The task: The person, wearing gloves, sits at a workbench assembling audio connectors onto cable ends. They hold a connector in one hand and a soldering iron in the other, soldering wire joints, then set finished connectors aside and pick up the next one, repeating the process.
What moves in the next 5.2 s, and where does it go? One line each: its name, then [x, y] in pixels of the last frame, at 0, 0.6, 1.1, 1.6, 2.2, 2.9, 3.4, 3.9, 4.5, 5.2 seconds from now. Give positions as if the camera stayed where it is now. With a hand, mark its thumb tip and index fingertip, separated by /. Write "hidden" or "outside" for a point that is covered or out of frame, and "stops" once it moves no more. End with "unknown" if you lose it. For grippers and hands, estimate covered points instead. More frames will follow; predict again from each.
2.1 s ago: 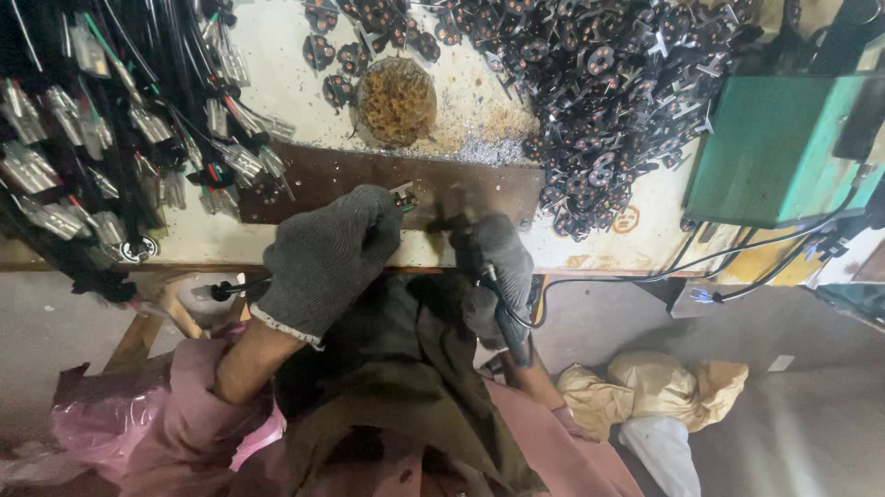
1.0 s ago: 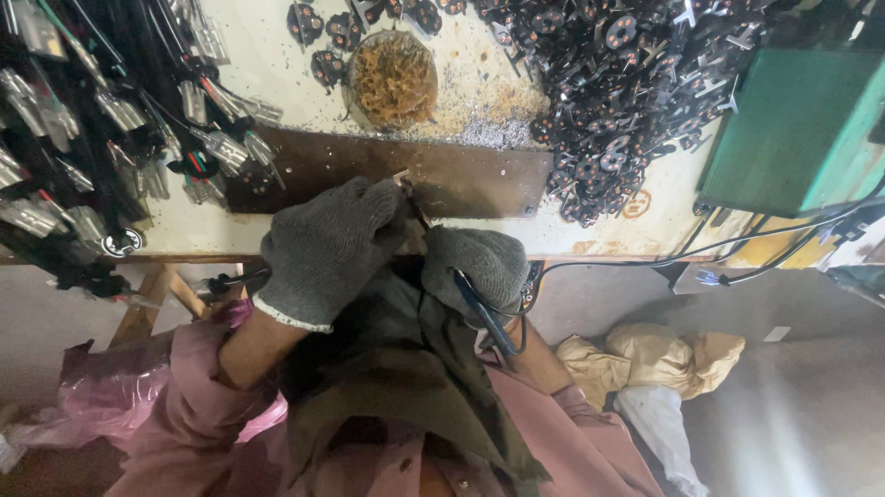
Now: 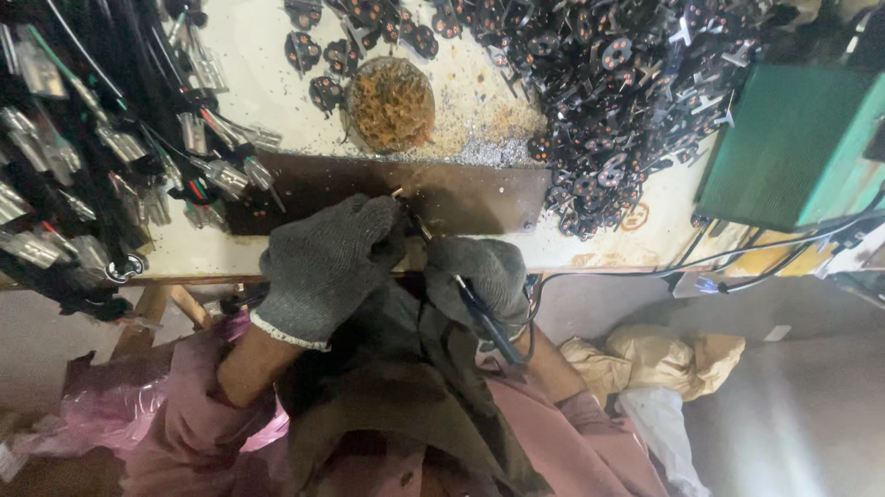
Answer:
blue-handled soldering iron: [473, 301] [481, 292] [542, 297] [456, 249] [476, 286] [485, 276] [505, 285] [461, 277] [459, 280] [459, 270]
black cable with round connector: [398, 204] [399, 201] [416, 213] [416, 206] [397, 224] [395, 224] [343, 173] [388, 241] [407, 251] [401, 216]
left hand: [399, 243]/[391, 220] [397, 235]/[393, 207] [411, 235]/[405, 220] [419, 232]/[399, 211] [387, 240]/[387, 222] [382, 261]/[381, 245] [359, 208]/[342, 198] [388, 271]/[384, 262] [403, 265]/[414, 247] [391, 233]/[386, 222]
right hand: [427, 265]/[431, 265] [445, 254]/[454, 242] [525, 257]/[528, 227] [451, 198]/[461, 162] [419, 240]/[424, 220] [418, 253]/[441, 219] [447, 235]/[458, 232] [422, 244]/[427, 215] [426, 243]/[424, 220] [433, 232]/[430, 203]

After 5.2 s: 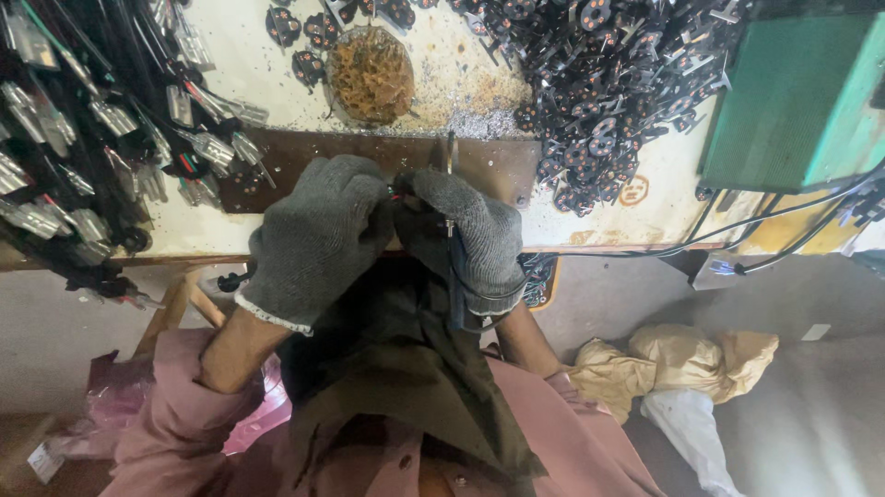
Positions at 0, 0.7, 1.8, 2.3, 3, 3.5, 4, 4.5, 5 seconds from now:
blue-handled soldering iron: [454, 248] [490, 278] [476, 283] [465, 291] [525, 297] [517, 228] [480, 267] [492, 243] [439, 266]
black cable with round connector: [393, 195] [394, 194] [397, 193] [396, 197] [395, 196] [358, 187] stops
round black connector disc: hidden hidden hidden hidden hidden hidden [401, 206] [446, 178] [443, 177]
round black connector disc: hidden hidden hidden hidden hidden [499, 119] [501, 144] stops
left hand: [382, 211]/[376, 199] [386, 202]/[380, 193] [392, 212]/[387, 193] [394, 225]/[384, 198] [389, 219]/[384, 200] [352, 202]/[348, 202] [343, 191]/[344, 194] [345, 192]/[344, 191] [355, 200]/[348, 192]
right hand: [427, 212]/[422, 181] [437, 236]/[454, 197] [425, 262]/[431, 240] [423, 254]/[423, 237] [470, 244]/[485, 236] [499, 165]/[505, 136] [433, 217]/[454, 193] [441, 210]/[458, 176] [427, 231]/[441, 200]

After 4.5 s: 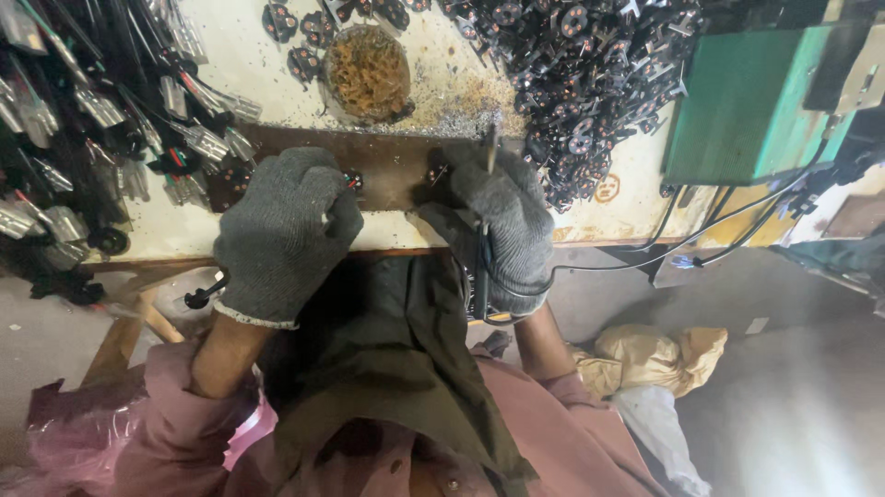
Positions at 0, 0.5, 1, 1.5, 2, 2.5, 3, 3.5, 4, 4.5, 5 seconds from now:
blue-handled soldering iron: [484, 237] [432, 262] [454, 235] [509, 144] [486, 222] [484, 220] [533, 246] [475, 258] [461, 276] [477, 263] [489, 256]
black cable with round connector: [350, 182] [353, 182] [367, 206] hidden hidden hidden hidden hidden hidden hidden hidden
black cable with colored wire ends: hidden hidden hidden hidden hidden [64, 96] [425, 234] [377, 223] [358, 219] [389, 239] [398, 242]
left hand: [337, 190]/[337, 189] [346, 199]/[340, 191] [349, 230]/[327, 202] [603, 127]/[621, 48] [99, 34]/outside outside [369, 263]/[381, 234] [369, 245]/[366, 226] [367, 242]/[370, 230] [372, 254]/[370, 232] [388, 258]/[389, 240]
right hand: [433, 208]/[451, 172] [418, 228]/[433, 197] [417, 200]/[428, 182] [473, 209]/[461, 193] [439, 177]/[446, 160] [465, 178]/[467, 162] [481, 201]/[453, 185] [435, 220]/[434, 200] [397, 232]/[406, 224] [413, 234]/[430, 192] [421, 236]/[434, 209]

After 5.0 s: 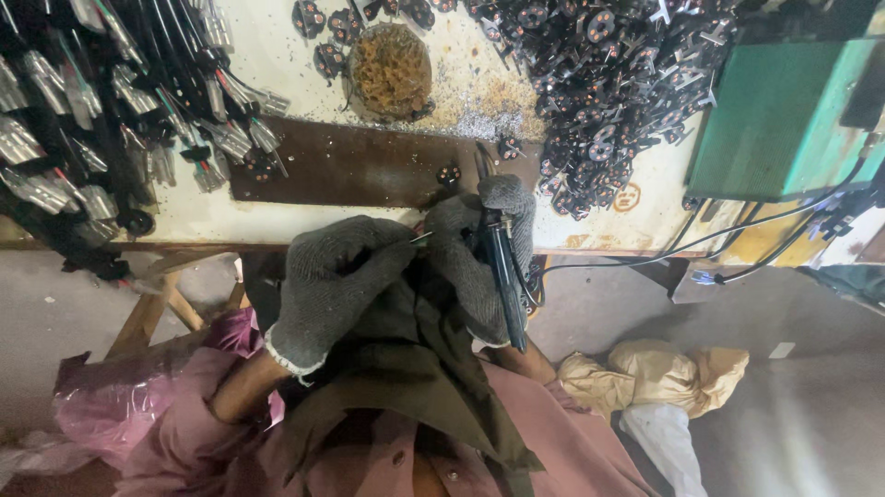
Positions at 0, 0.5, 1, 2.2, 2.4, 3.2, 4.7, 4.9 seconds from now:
blue-handled soldering iron: [502, 260] [480, 239] [459, 246] [484, 282] [474, 278] [479, 280] [498, 261] [441, 268]
black cable with colored wire ends: [412, 240] [362, 113] [391, 192] [394, 201] [394, 201] [398, 198] stops
round black connector disc: [448, 175] [445, 171] [420, 189] [402, 191] [400, 188] [401, 188] [407, 188] [409, 179]
left hand: [401, 255]/[403, 238] [377, 108]/[365, 105] [375, 203]/[375, 185] [389, 230]/[387, 198] [391, 222]/[389, 199] [398, 215]/[394, 191] [404, 211]/[390, 200] [406, 201]/[388, 189]
right hand: [436, 236]/[450, 210] [442, 197]/[469, 164] [419, 215]/[440, 184] [448, 258]/[456, 239] [437, 261]/[447, 242] [436, 261]/[442, 240] [474, 229]/[471, 217] [420, 243]/[414, 227]

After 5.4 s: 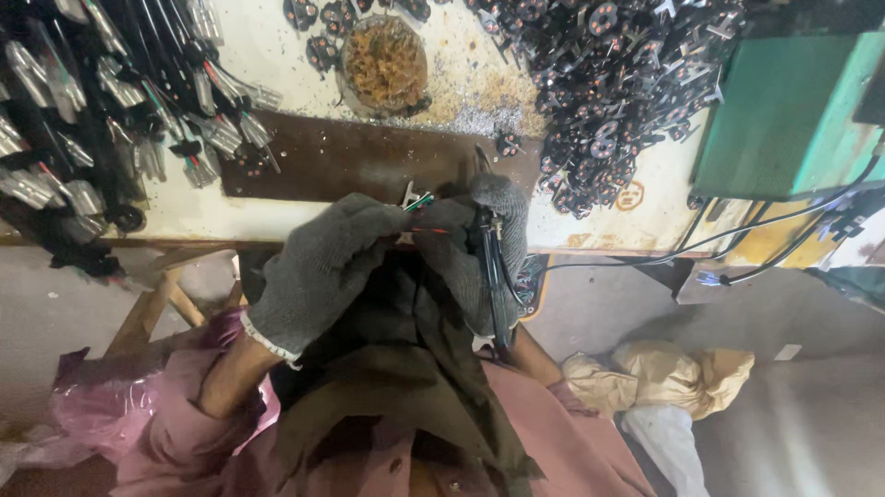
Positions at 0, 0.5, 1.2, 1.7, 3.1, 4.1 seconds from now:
blue-handled soldering iron: [491, 262] [498, 255] [486, 241] [466, 229] [471, 251] [453, 243]
black cable with colored wire ends: [412, 214] [399, 205] [399, 196] [396, 182] [352, 163] [395, 191]
round black connector disc: [418, 197] [399, 174] [405, 173] [403, 168] [349, 138] [399, 182]
left hand: [390, 236]/[399, 206] [385, 226]/[386, 207] [402, 211]/[402, 195] [395, 203]/[393, 191] [353, 195]/[344, 178] [382, 204]/[383, 185]
right hand: [433, 246]/[431, 223] [429, 222]/[442, 198] [432, 194]/[451, 156] [415, 203]/[432, 179] [426, 204]/[438, 190] [406, 208]/[429, 177]

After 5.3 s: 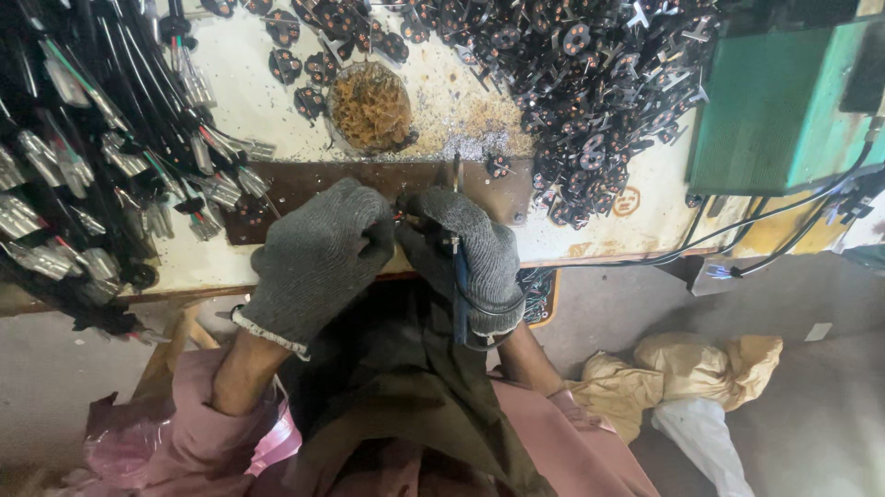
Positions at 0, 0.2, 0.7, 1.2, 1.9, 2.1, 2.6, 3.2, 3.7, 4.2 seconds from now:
blue-handled soldering iron: [458, 260] [458, 257] [477, 292] [470, 297] [464, 304] [466, 298] [476, 291] [562, 294] [518, 252] [448, 281]
black cable with colored wire ends: [396, 217] [394, 216] [395, 218] [394, 219] [396, 219] [396, 219] [397, 221] [382, 221] [358, 223] [358, 221]
round black connector disc: [402, 211] [401, 210] [399, 214] [397, 215] [398, 215] [398, 215] [401, 217] [386, 218] [362, 219] [362, 219]
left hand: [376, 227]/[379, 219] [380, 226]/[377, 220] [381, 225]/[372, 225] [395, 243]/[385, 236] [398, 246]/[389, 226] [396, 248]/[389, 231] [395, 246]/[390, 226] [378, 234]/[376, 220] [354, 234]/[346, 222] [351, 239]/[348, 226]
right hand: [407, 236]/[418, 203] [411, 235]/[422, 203] [442, 286]/[443, 257] [433, 279]/[438, 259] [429, 270]/[433, 260] [430, 265]/[434, 255] [430, 268]/[436, 257] [499, 241]/[514, 229] [476, 201]/[493, 191] [447, 260]/[440, 236]

